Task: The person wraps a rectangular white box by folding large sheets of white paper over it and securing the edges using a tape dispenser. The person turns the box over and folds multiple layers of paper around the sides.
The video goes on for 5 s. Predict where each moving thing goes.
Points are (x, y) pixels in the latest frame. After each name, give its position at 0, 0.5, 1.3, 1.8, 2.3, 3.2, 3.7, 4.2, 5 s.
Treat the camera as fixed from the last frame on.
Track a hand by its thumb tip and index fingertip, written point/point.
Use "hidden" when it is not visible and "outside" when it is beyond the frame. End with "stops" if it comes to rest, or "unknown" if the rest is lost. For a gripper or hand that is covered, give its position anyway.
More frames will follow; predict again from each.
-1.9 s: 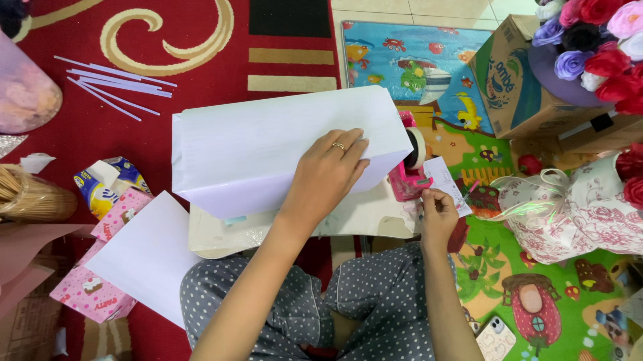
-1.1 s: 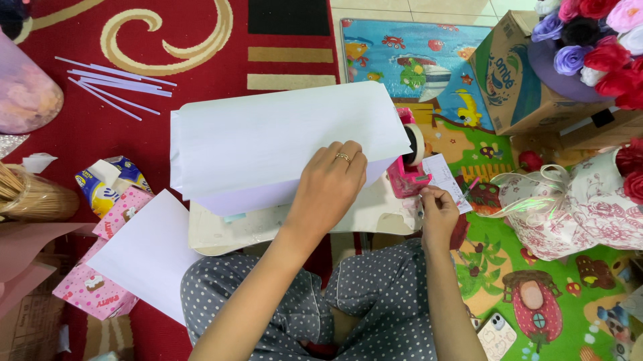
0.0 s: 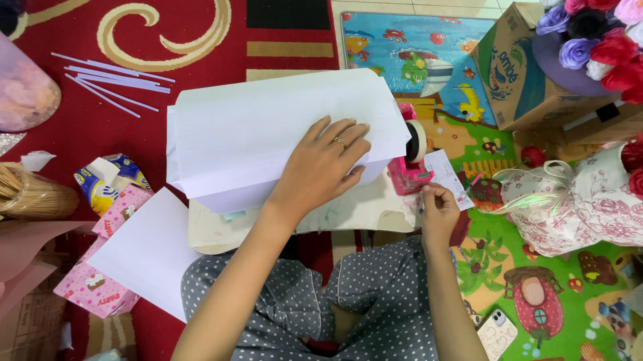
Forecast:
left hand: (363, 165)/(365, 147) (364, 158)/(374, 137) (364, 152)/(377, 128) (374, 185)/(372, 120) (373, 156)/(377, 130) (369, 155)/(381, 135) (366, 155)/(375, 134) (367, 154)/(376, 137) (360, 154)/(376, 136)

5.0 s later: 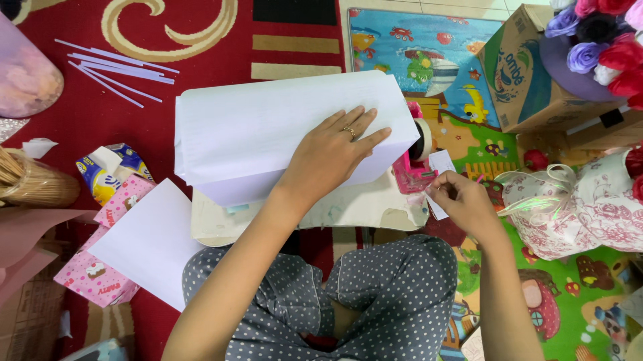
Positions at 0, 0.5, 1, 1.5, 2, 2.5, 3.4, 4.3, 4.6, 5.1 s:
piece of clear tape: (428, 188) (397, 151) (390, 147) (388, 146) (395, 141) hidden hidden hidden hidden hidden
right hand: (432, 194)/(432, 192) (399, 157)/(401, 155) (393, 149)/(397, 153) (386, 147)/(398, 150) (388, 145)/(410, 132) (404, 143)/(407, 133) (407, 139)/(411, 124) (414, 98)/(420, 86) (447, 137)/(463, 117) (434, 164)/(436, 169)

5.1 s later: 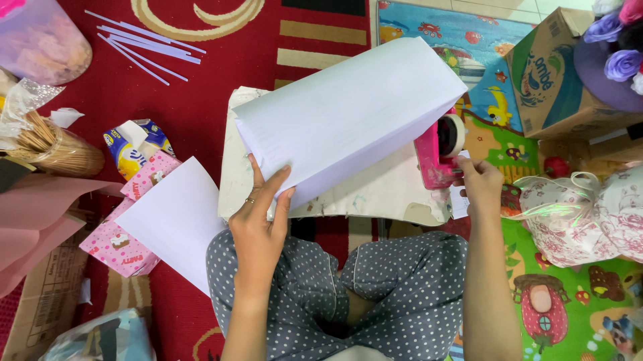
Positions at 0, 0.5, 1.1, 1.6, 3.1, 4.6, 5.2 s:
piece of clear tape: hidden hidden hidden (453, 182) (301, 188) (297, 188) (298, 181)
left hand: (293, 191)/(293, 174) (288, 186)/(287, 170) (286, 181)/(284, 166) (285, 179)/(282, 160) (262, 191)/(283, 169) (282, 190)/(282, 167) (282, 188)/(281, 167)
right hand: (460, 158)/(461, 164) (463, 164)/(466, 168) (453, 186)/(455, 191) (451, 184)/(457, 185) (306, 191)/(305, 191) (305, 189)/(299, 190) (303, 182)/(302, 181)

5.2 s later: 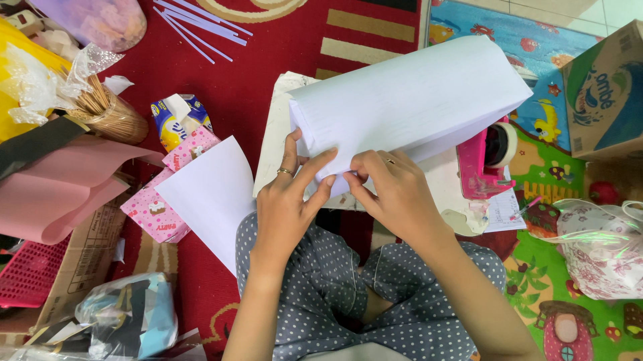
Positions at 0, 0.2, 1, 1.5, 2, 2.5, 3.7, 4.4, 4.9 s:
box wrapped in white paper: (404, 113) (403, 112) (406, 111) (404, 113) (401, 105) (396, 124) (395, 155) (379, 154) (379, 154)
left hand: (333, 176)/(335, 154) (333, 174)/(335, 152) (330, 175)/(334, 153) (342, 159)/(335, 150) (322, 124)/(280, 87) (311, 162)/(269, 98) (309, 189)/(298, 178) (300, 200)/(296, 207) (296, 185)/(292, 198)
right hand: (352, 173)/(353, 171) (350, 167)/(353, 161) (366, 159)/(370, 146) (535, 85)/(541, 72) (501, 99)/(503, 87) (465, 153)/(522, 104) (468, 182)/(499, 150) (463, 197)/(475, 187) (467, 181)/(474, 180)

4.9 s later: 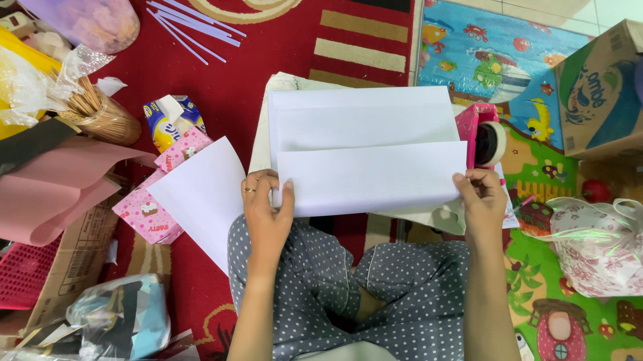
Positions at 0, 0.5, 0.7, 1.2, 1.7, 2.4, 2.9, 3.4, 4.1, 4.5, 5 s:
left hand: (286, 182)/(281, 194) (286, 181)/(281, 189) (288, 183)/(280, 188) (287, 179)/(282, 189) (289, 179)/(284, 185) (383, 176)/(373, 148) (309, 170)/(296, 141) (416, 175)/(416, 146) (434, 168)/(441, 147) stops
right hand: (456, 177)/(463, 176) (356, 192)/(360, 169) (283, 192)/(281, 164) (341, 180)/(346, 147) (423, 167)/(428, 140) (421, 167)/(425, 139) (420, 168)/(425, 140) (428, 167)/(435, 140) (494, 168)/(491, 172) (503, 179)/(504, 182) (492, 189)/(495, 196)

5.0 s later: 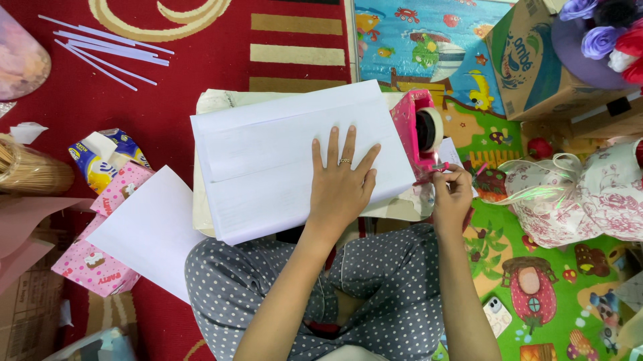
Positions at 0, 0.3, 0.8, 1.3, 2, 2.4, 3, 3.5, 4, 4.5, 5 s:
piece of clear tape: hidden hidden hidden hidden (441, 174) (450, 173) (404, 114) (379, 113) (380, 128) hidden hidden
left hand: (374, 170)/(378, 145) (375, 170)/(377, 145) (375, 169)/(378, 145) (374, 170)/(377, 145) (374, 169)/(377, 146) (373, 169)/(376, 145) (373, 170)/(375, 144) (373, 169)/(361, 140) (373, 169)/(361, 140) (359, 172)/(350, 142) (256, 188)/(233, 155)
right hand: (439, 174)/(443, 181) (441, 173)/(445, 179) (449, 169)/(454, 175) (447, 173)/(451, 178) (441, 175)/(444, 178) (455, 176)/(455, 180) (406, 131)/(406, 96) (391, 129)/(373, 102) (376, 139)/(383, 100) (393, 133)/(389, 122) (410, 200)/(415, 186)

